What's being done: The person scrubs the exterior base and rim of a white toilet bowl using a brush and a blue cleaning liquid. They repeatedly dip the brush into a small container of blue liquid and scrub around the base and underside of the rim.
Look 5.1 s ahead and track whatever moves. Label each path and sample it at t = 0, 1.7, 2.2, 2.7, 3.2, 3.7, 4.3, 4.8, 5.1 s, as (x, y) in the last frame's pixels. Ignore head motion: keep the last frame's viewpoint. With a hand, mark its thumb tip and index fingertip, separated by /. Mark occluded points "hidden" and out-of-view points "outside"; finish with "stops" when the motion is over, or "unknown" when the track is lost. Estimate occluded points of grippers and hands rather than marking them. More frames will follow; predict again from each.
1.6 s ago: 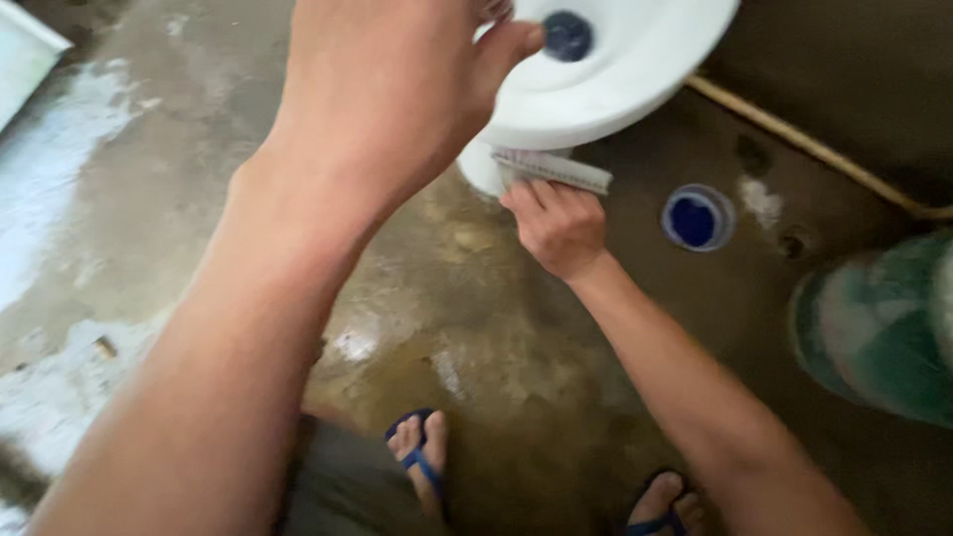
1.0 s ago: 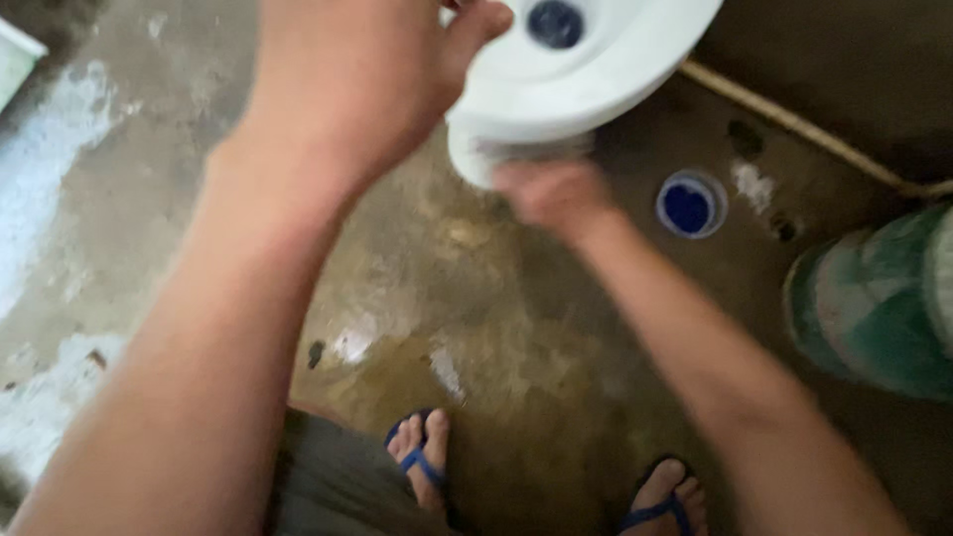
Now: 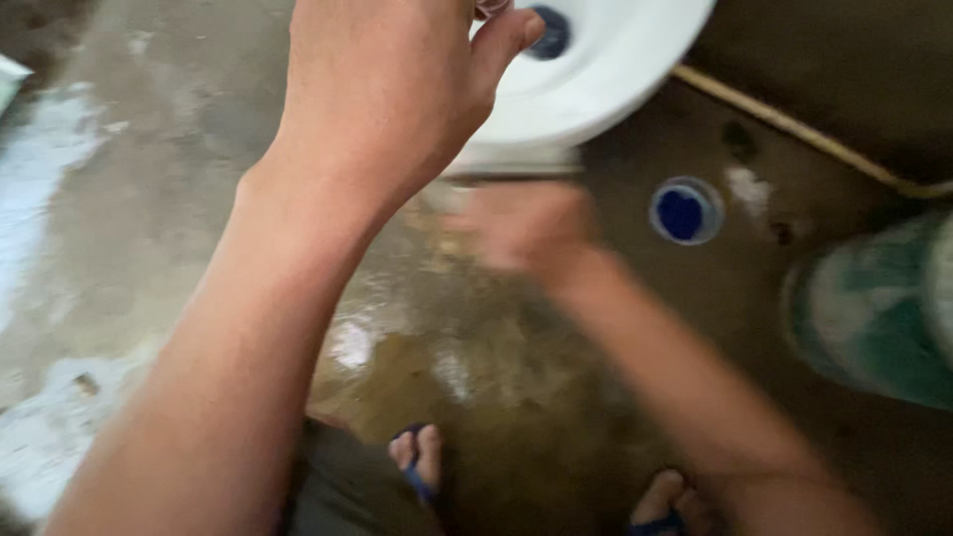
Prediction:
white hand scrub brush: (509, 167) (673, 212) (647, 154) (592, 50) (561, 73) (517, 112) (477, 155) (496, 178) (527, 137)
right hand: (465, 201)/(491, 203) (676, 175)/(669, 161) (682, 136)/(675, 138) (637, 25)/(596, 43) (602, 52)/(559, 62) (557, 75)/(526, 86) (510, 130)/(499, 144) (529, 149)/(506, 161) (548, 117)/(533, 135)

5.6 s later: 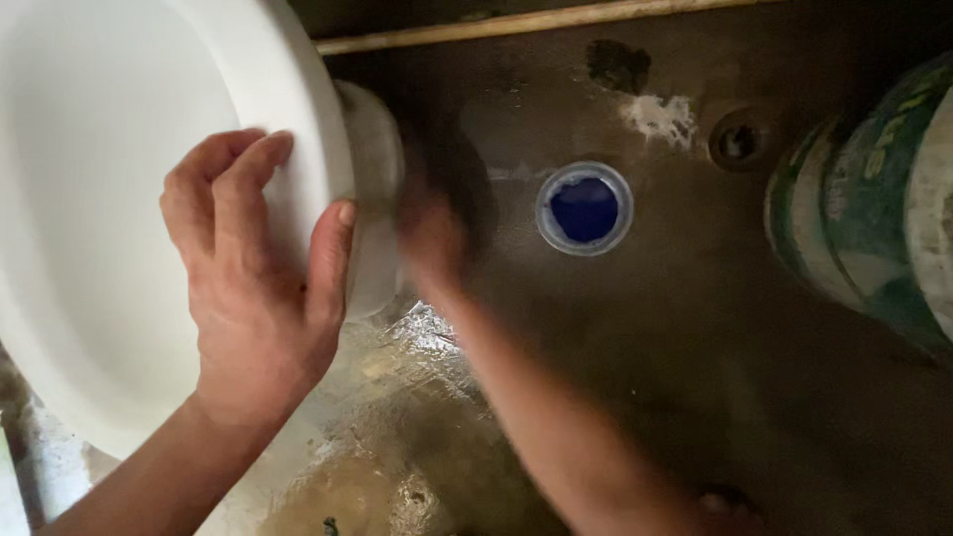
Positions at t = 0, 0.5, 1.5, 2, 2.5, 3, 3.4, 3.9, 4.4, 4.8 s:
white hand scrub brush: (401, 238) (401, 253) (382, 231) (396, 279) (401, 280) (398, 291) (392, 252) (390, 204) (509, 168) (570, 202)
left hand: (350, 202)/(283, 143) (350, 193)/(282, 128) (358, 207)/(291, 131) (346, 197)/(273, 128) (354, 188)/(287, 118) (355, 188)/(286, 127) (358, 189)/(294, 126) (340, 171)/(280, 116) (303, 187)/(256, 145) (300, 179)/(242, 134)
right hand: (406, 196)/(406, 205) (397, 193)/(402, 202) (373, 180)/(395, 152) (393, 215)/(395, 216) (407, 245)/(403, 250) (400, 238)/(401, 245) (366, 192)/(375, 187) (346, 175)/(356, 167) (485, 153)/(503, 139) (569, 196)/(573, 180)

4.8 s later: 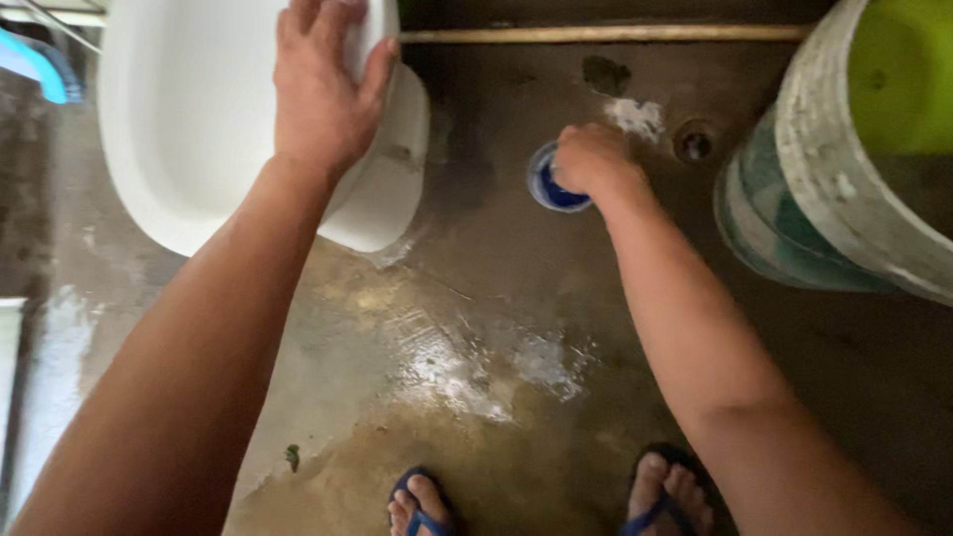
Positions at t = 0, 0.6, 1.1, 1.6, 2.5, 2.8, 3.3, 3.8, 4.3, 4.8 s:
white hand scrub brush: (566, 168) (395, 152) (406, 84) (392, 7) hidden hidden hidden (416, 198) (419, 205) (421, 211)
left hand: (382, 48)/(357, 7) (388, 70)/(366, 22) (386, 64)/(364, 14) (384, 69)/(361, 17) (386, 70)/(356, 19) (398, 62)/(364, 10) (394, 57)/(364, 5) (388, 64)/(359, 3) stops
right hand: (565, 160)/(571, 153) (429, 107)/(417, 113) (420, 45)/(446, 59) outside (412, 117)/(397, 128) (413, 132)/(404, 150) (396, 130)/(388, 139) (394, 126)/(399, 135) (399, 142)/(411, 152) (392, 175)/(401, 182)

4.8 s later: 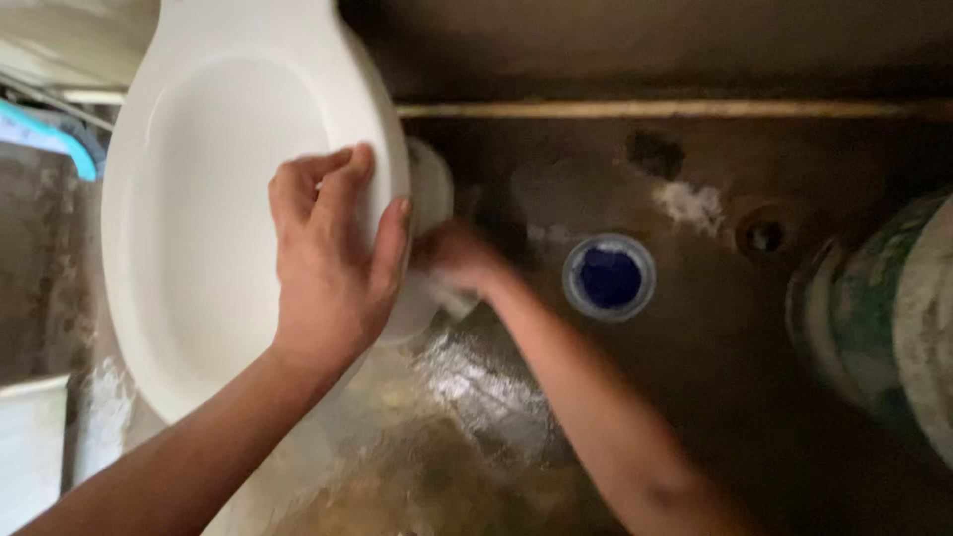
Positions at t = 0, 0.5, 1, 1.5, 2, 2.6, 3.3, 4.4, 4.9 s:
white hand scrub brush: (444, 292) (434, 290) (431, 253) (422, 170) (422, 222) (422, 291) (421, 272) (414, 285) (422, 246)
left hand: (398, 210)/(362, 152) (395, 202)/(361, 148) (395, 196)/(359, 143) (393, 194)/(358, 137) (396, 192)/(360, 134) (397, 181)/(363, 130) (397, 180)/(364, 141) (397, 178)/(365, 129) (401, 181)/(367, 126)
right hand: (409, 257)/(419, 257) (408, 244)/(411, 252) (413, 207)/(416, 218) (401, 178)/(403, 175) (399, 149)/(402, 151) (402, 238)/(409, 240) (403, 223)/(404, 232) (398, 235)/(398, 245) (422, 213)/(418, 211)

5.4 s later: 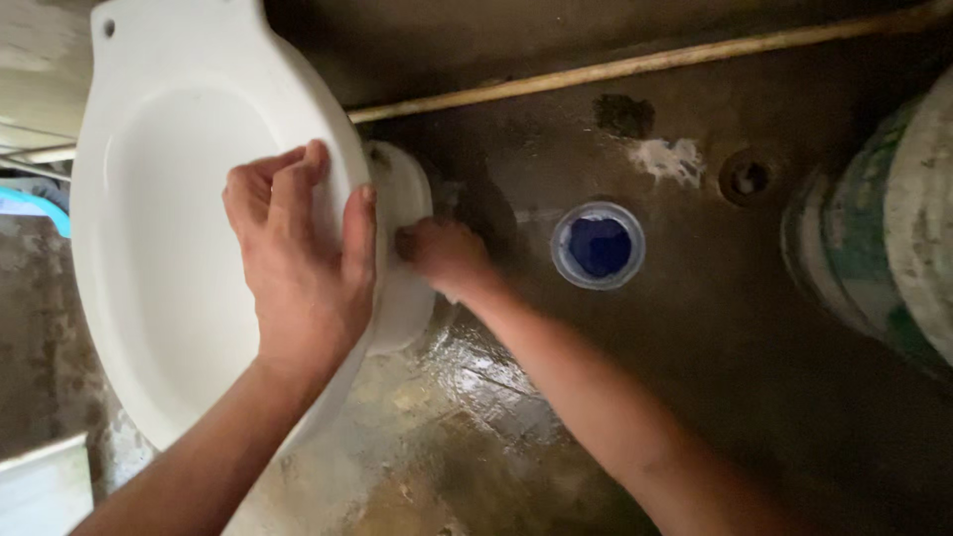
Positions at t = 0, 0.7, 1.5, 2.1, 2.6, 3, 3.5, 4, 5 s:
white hand scrub brush: (432, 275) (408, 256) (380, 233) (393, 288) (402, 316) (390, 202) (362, 157) (334, 106) hidden
left hand: (364, 195)/(322, 152) (349, 200)/(308, 160) (349, 200)/(306, 158) (338, 201)/(297, 160) stops
right hand: (399, 237)/(409, 239) (362, 136)/(352, 147) (368, 176)/(355, 186) (408, 229)/(394, 234) (421, 253)/(408, 260) (397, 158)/(384, 175) (375, 125)/(372, 146) (326, 60)/(337, 92) (380, 184)/(394, 176)

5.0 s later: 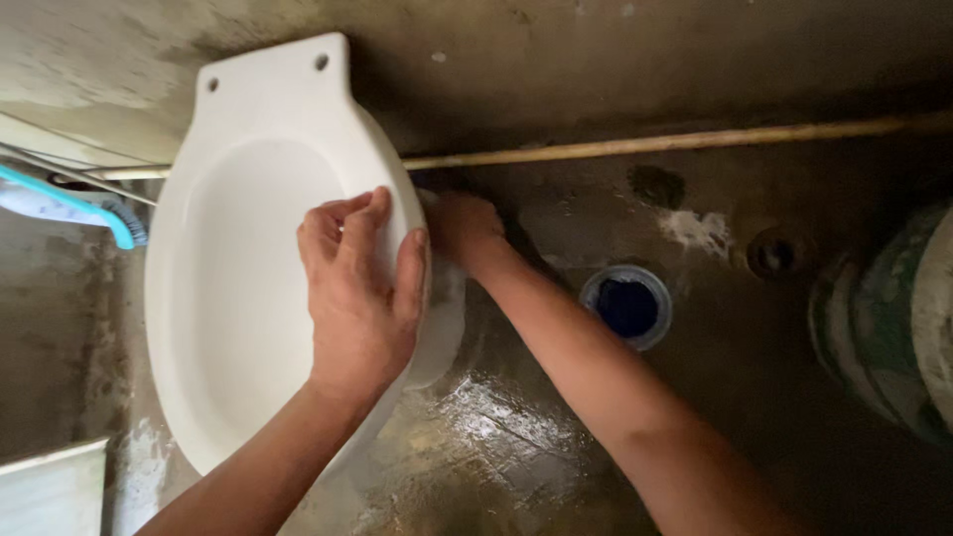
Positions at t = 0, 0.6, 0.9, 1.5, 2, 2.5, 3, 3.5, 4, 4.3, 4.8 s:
white hand scrub brush: hidden hidden hidden (497, 290) (632, 315) (554, 332) (465, 257) (464, 259) (463, 281) (458, 347) (460, 339)
right hand: (427, 223)/(439, 216) (415, 177)/(419, 180) (427, 216)/(434, 217) (487, 264)/(481, 257) (610, 291)/(616, 280) (545, 305)/(546, 298) (485, 234)/(483, 244) (481, 241)/(475, 250) (476, 254)/(473, 265) (471, 315)/(463, 322) (476, 301)/(472, 305)

